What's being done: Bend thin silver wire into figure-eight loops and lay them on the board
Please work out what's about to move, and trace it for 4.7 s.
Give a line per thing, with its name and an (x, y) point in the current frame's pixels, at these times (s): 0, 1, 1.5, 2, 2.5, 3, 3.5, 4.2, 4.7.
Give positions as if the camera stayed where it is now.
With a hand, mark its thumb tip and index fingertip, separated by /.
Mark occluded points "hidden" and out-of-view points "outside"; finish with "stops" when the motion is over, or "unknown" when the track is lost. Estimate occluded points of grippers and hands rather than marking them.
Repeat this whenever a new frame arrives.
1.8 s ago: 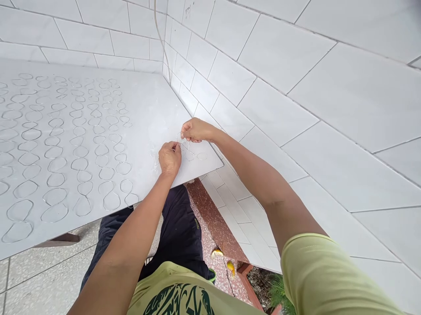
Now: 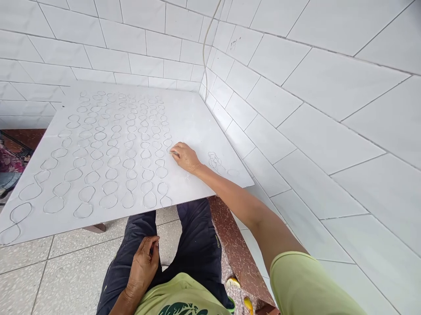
thin silver wire piece: hidden (231, 170) (249, 175) (217, 200) (195, 206) (196, 213) (200, 226) (192, 249) (189, 243)
left hand: (156, 244)/(160, 240) (159, 239)/(159, 238) (168, 245)/(169, 243) (208, 217)/(205, 208) (193, 205)/(193, 203) (195, 211)/(195, 210) (199, 224)/(197, 227) (192, 244)/(190, 252) (188, 239)/(187, 243)
right hand: (174, 155)/(170, 155) (239, 174)/(242, 170) (255, 174)/(257, 175) (226, 194)/(225, 200) (199, 211)/(198, 217) (201, 221)/(199, 219) (211, 216)/(202, 221) (220, 226)/(212, 237) (204, 227)/(193, 240)

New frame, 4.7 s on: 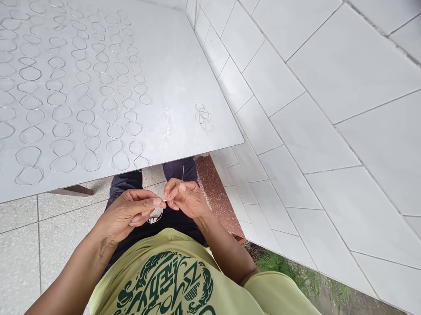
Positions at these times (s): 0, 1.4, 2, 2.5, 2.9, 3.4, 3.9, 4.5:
thin silver wire piece: (162, 205) (160, 213) (159, 204) (159, 205) (162, 186) (158, 186) (157, 189) (157, 200)
left hand: (162, 201)/(162, 204) (163, 213)/(160, 217) (160, 200)/(159, 206) (160, 205)/(160, 210) (153, 190)/(159, 186) (156, 190)/(156, 192) (155, 194)/(155, 196) (155, 199)/(156, 202)
right hand: (179, 188)/(169, 201) (169, 190)/(166, 201) (170, 187)/(164, 186) (169, 195)/(161, 196) (176, 181)/(171, 181) (168, 188)/(165, 185) (167, 192)/(161, 189) (164, 201)/(154, 202)

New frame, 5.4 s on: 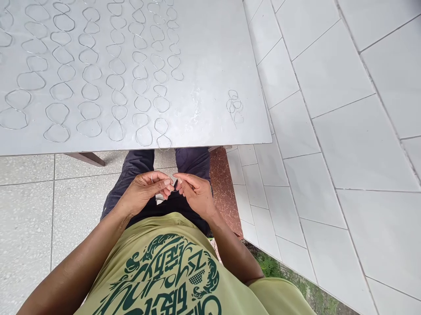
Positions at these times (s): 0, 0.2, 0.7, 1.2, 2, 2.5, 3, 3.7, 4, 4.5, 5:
thin silver wire piece: (174, 181) (174, 183) (175, 189) (175, 188) (170, 171) (167, 170) (169, 177) (172, 189) (173, 188) (170, 183) (169, 185)
left hand: (171, 182)/(172, 185) (172, 184)/(172, 186) (175, 187)/(174, 190) (176, 186)/(172, 186) (170, 172)/(171, 176) (168, 175)/(170, 177) (169, 178)/(169, 183) (171, 189)/(171, 192) (169, 186)/(171, 189) (167, 182)/(169, 183) (168, 184)/(167, 190)
right hand: (182, 181)/(172, 177) (183, 183)/(171, 181) (181, 186)/(172, 187) (183, 187)/(174, 188) (180, 176)/(176, 177) (175, 181)/(169, 177) (175, 184)/(166, 181) (177, 191)/(172, 196) (176, 189)/(170, 191) (174, 180)/(171, 183) (172, 184)/(170, 189)

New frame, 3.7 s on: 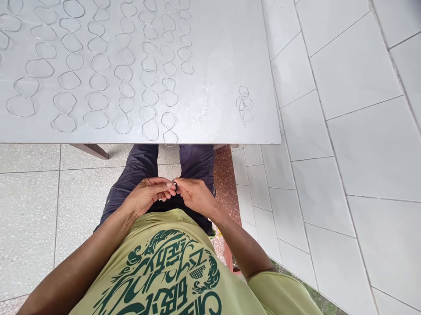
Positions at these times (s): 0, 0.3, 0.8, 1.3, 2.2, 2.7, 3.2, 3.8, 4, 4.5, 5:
thin silver wire piece: (175, 185) (176, 184) (174, 179) (172, 181) (175, 192) (171, 196) (169, 194) (164, 182) (164, 180) (161, 177) (161, 174)
left hand: (174, 185)/(174, 188) (173, 182)/(174, 185) (171, 177)/(172, 179) (171, 180)/(170, 186) (175, 188)/(176, 193) (173, 192)/(174, 197) (169, 192)/(171, 197) (166, 180)/(167, 183) (165, 174)/(167, 176) (161, 181)/(167, 178) (162, 174)/(163, 176)
right hand: (180, 187)/(175, 192) (179, 185)/(173, 187) (178, 176)/(174, 179) (175, 180)/(173, 185) (178, 177)/(167, 175) (178, 181)/(166, 185) (176, 178)/(164, 185) (176, 164)/(173, 167) (170, 180)/(172, 186) (171, 179)/(173, 186) (171, 176)/(174, 183)

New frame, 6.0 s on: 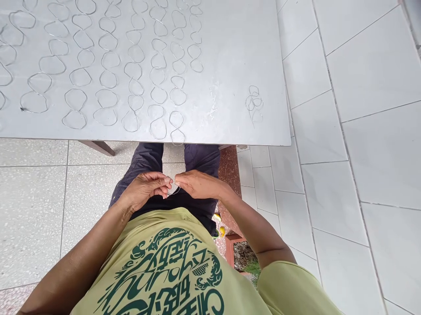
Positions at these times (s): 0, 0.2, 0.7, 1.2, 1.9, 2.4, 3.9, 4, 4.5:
thin silver wire piece: (173, 186) (175, 187) (175, 184) (186, 150) (197, 90) (194, 81) stops
small bunch of wire loops: (254, 103) (254, 103) (254, 103) (254, 103) (254, 103) (254, 103) (254, 103) (254, 103) (255, 94)
left hand: (172, 180)/(170, 184) (174, 182)/(172, 185) (173, 177)/(174, 180) (152, 165)/(163, 177) (160, 170)/(160, 178) (160, 172)/(160, 177) (170, 184)/(169, 186) (174, 184)/(172, 186) (215, 153)/(211, 153)
right hand: (178, 184)/(181, 190) (178, 186)/(177, 193) (181, 184)/(179, 187) (201, 155)/(208, 165) (199, 94)/(202, 105) (214, 84)/(221, 97) (260, 88)/(270, 83) (262, 88)/(273, 82) (263, 86)/(274, 86)

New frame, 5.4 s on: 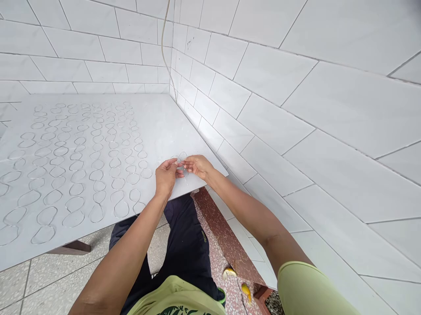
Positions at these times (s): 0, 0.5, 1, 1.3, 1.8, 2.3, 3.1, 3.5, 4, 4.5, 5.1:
silver wire figure-eight loop: (181, 164) (180, 161) (182, 161) (180, 161) (181, 162) (182, 157) (187, 156) (167, 179) (156, 192) (152, 195) (151, 195)
left hand: (177, 163)/(178, 160) (180, 164)/(173, 158) (185, 163)/(178, 163) (180, 163)/(182, 165) (179, 164)/(181, 168) (176, 163)/(178, 167) (182, 166)/(173, 160) (183, 214)/(181, 205) (170, 239)/(171, 233) (161, 254)/(163, 251) (160, 253)/(161, 251)
right hand: (183, 161)/(186, 160) (182, 159)/(186, 157) (179, 156)/(187, 155) (180, 158)/(186, 158) (185, 158)/(189, 158) (185, 157)/(190, 158) (190, 149)/(195, 148) (171, 173)/(170, 175) (155, 183)/(155, 186) (156, 204)/(147, 189) (153, 219)/(146, 200)

